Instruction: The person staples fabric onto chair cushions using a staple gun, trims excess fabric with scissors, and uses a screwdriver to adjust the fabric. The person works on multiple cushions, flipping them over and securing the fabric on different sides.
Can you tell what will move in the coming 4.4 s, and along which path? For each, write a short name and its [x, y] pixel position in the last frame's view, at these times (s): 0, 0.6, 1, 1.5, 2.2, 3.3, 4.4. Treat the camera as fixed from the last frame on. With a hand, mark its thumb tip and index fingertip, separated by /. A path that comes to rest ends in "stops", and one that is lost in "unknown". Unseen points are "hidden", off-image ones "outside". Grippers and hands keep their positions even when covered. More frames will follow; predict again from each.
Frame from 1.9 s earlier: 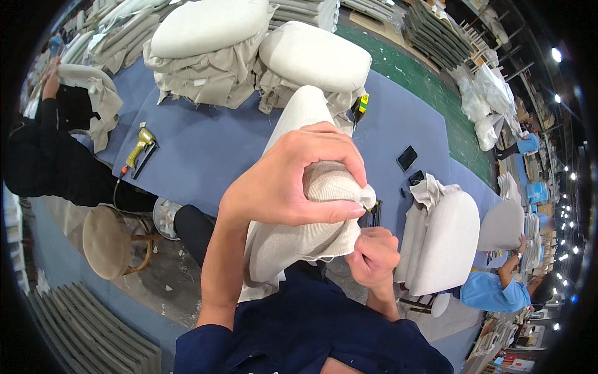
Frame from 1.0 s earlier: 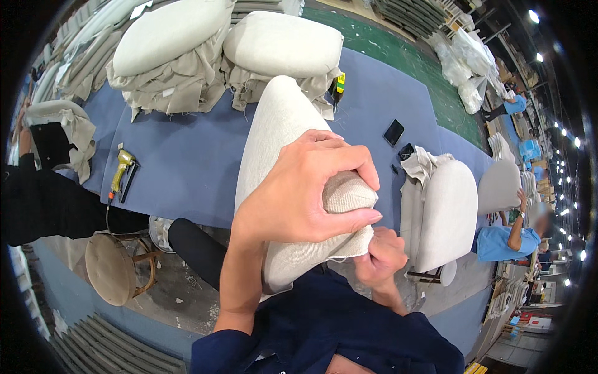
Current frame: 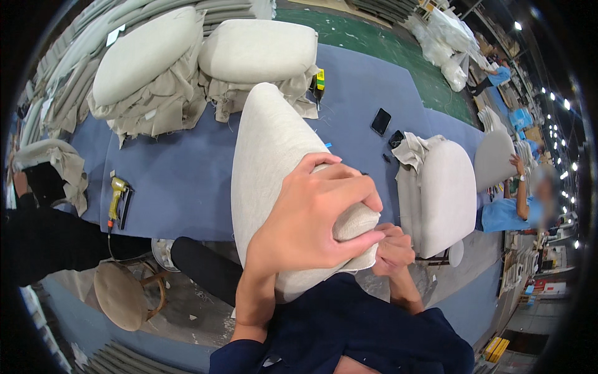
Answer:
beige fabric-covered chair cushion with black underside: [276, 178] [286, 177] [265, 191] [256, 200] [261, 199] [280, 186] [279, 199]
left hand: [368, 233]/[368, 210] [342, 235]/[343, 213] [312, 248]/[305, 225] [307, 254]/[303, 228] [314, 255]/[314, 235] [322, 259]/[324, 235] [323, 272]/[329, 247]
right hand: [366, 246]/[360, 243] [327, 253]/[327, 243] [315, 266]/[307, 255] [315, 265]/[308, 255] [317, 268]/[311, 257] [328, 273]/[332, 272] [325, 280]/[323, 277]

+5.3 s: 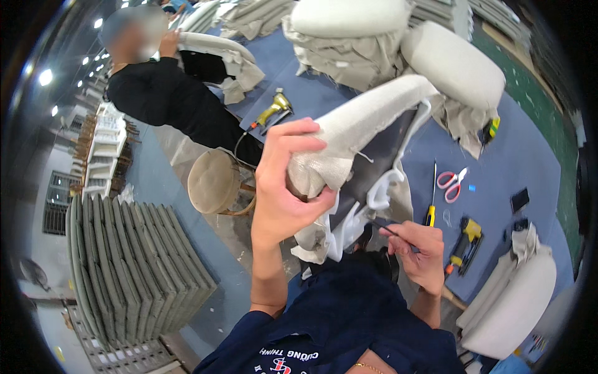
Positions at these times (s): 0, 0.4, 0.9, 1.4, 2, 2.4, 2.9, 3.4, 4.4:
beige fabric-covered chair cushion with black underside: [355, 159] [344, 173] [371, 146] [462, 129] [473, 164] [478, 166] [471, 170] [450, 160] [432, 159]
thin metal tucking tool: [400, 237] [407, 167] [421, 145] hidden hidden hidden hidden hidden hidden
left hand: [332, 184]/[320, 149] [347, 163]/[349, 148] [385, 133]/[392, 118] [427, 122]/[426, 106] [434, 113]/[438, 110] [433, 128]/[441, 126] [409, 126]/[414, 106] [419, 212]/[427, 182] [463, 238]/[479, 200]
right hand: [395, 236]/[387, 233] [402, 171]/[409, 175] [421, 148]/[422, 154] [432, 152]/[428, 148] [429, 145]/[423, 154] [424, 148]/[421, 156] [437, 164]/[426, 171] [429, 220]/[441, 221] [467, 244]/[473, 221]

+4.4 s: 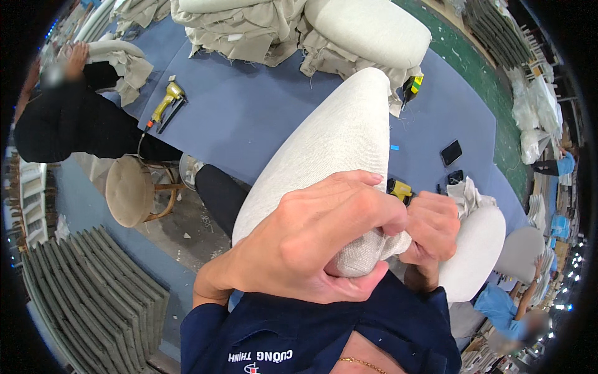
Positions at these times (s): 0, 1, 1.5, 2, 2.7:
beige fabric-covered chair cushion with black underside: [322, 164] [247, 158] [268, 146] [262, 126] [225, 93]
left hand: [379, 256]/[396, 221] [292, 184]/[229, 98] [266, 183]/[220, 148] [241, 179]/[213, 147] [237, 96]/[225, 60]
right hand: [391, 239]/[395, 217] [385, 150]/[386, 162] [365, 180]/[367, 184] [367, 178]/[370, 176] [404, 178]/[408, 180]

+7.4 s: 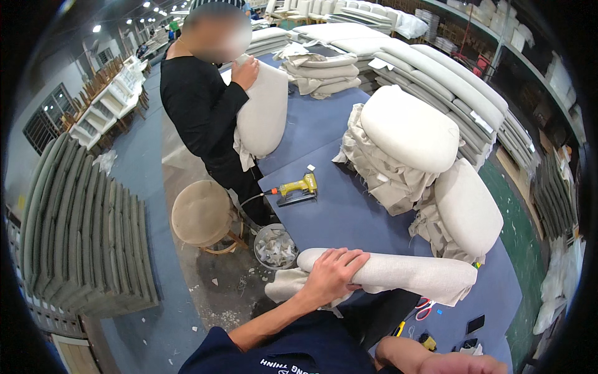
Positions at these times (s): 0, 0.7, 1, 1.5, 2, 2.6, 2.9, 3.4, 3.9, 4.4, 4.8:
beige fabric-covered chair cushion with black underside: [378, 276] [385, 250] [402, 253] [397, 279] [404, 288] [421, 265] [421, 271] [409, 245] [390, 242] [400, 258] [400, 283]
thin metal tucking tool: hidden hidden hidden hidden hidden hidden hidden hidden [410, 283] [415, 279] [411, 312]
left hand: [356, 283]/[367, 253] [330, 256]/[342, 226] [347, 269]/[368, 238] [348, 299]/[372, 277] [348, 307]/[369, 286] [401, 273]/[431, 251] [414, 263]/[447, 240] [416, 234]/[428, 227] [436, 211]/[431, 205] [433, 263]/[432, 256] [442, 293]/[459, 277]

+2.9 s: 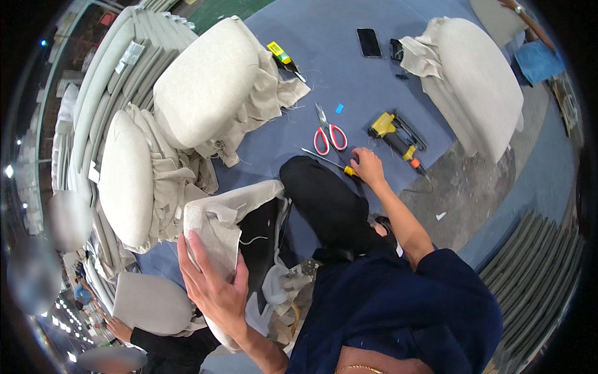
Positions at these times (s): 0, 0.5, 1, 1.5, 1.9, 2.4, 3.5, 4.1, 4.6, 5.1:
beige fabric-covered chair cushion with black underside: [238, 257] [211, 268] [215, 277] [222, 293] [252, 290] [271, 284] [285, 286] [284, 283] [280, 286] [274, 284]
thin metal tucking tool: hidden hidden [265, 252] [259, 244] [305, 251] [329, 243] [345, 245] [340, 240] [334, 249] [323, 247]
left hand: [231, 257]/[190, 232] [199, 251]/[185, 245] [166, 230]/[167, 222] [221, 254]/[214, 250] [265, 240]/[246, 193] [296, 231]/[285, 198] [314, 245]/[315, 212] [311, 242]/[311, 210] [306, 245]/[307, 213] [298, 242]/[299, 210]
right hand: [353, 162]/[355, 154] [347, 150]/[351, 146] [246, 258]/[246, 257] [260, 263]/[244, 250] [296, 264]/[287, 252] [313, 256]/[308, 247] [330, 255]/[327, 247] [324, 250]/[322, 251] [318, 259]/[317, 254] [315, 262]/[311, 252]

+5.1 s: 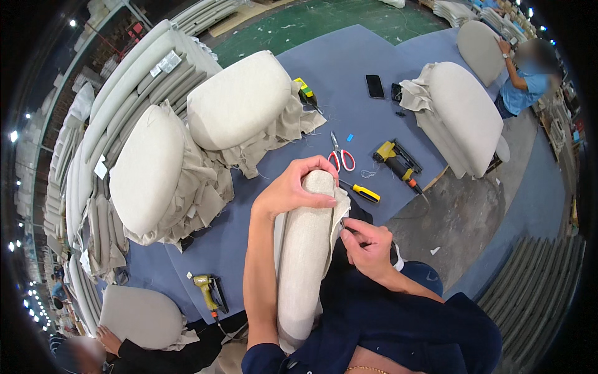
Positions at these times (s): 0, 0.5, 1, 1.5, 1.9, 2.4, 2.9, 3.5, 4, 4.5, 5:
beige fabric-covered chair cushion with black underside: [306, 252] [304, 252] [231, 262] [230, 251] [234, 255] [245, 245] [241, 251] [243, 246] [241, 252] [229, 246] [228, 263]
thin metal tucking tool: [347, 227] [335, 231] [276, 272] [359, 185] [362, 186] [362, 186] [362, 186] [362, 186] [362, 186] [362, 186] hidden
left hand: [334, 206]/[334, 181] [329, 207]/[330, 182] [201, 168]/[215, 171] [174, 173]/[190, 176] [184, 170]/[204, 167] [209, 155]/[225, 161] [203, 172]/[219, 173] [201, 166]/[216, 169] [207, 167]/[222, 174] [202, 172]/[205, 168] [216, 175]/[194, 158]
right hand: [344, 232]/[340, 224] [341, 230]/[336, 225] [337, 227]/[331, 217] [375, 179]/[372, 168] [389, 176]/[393, 158] [358, 168]/[359, 168] [344, 193]/[346, 174] [332, 199]/[328, 186] [236, 198]/[247, 217] [232, 187]/[233, 202] [315, 151]/[318, 160]

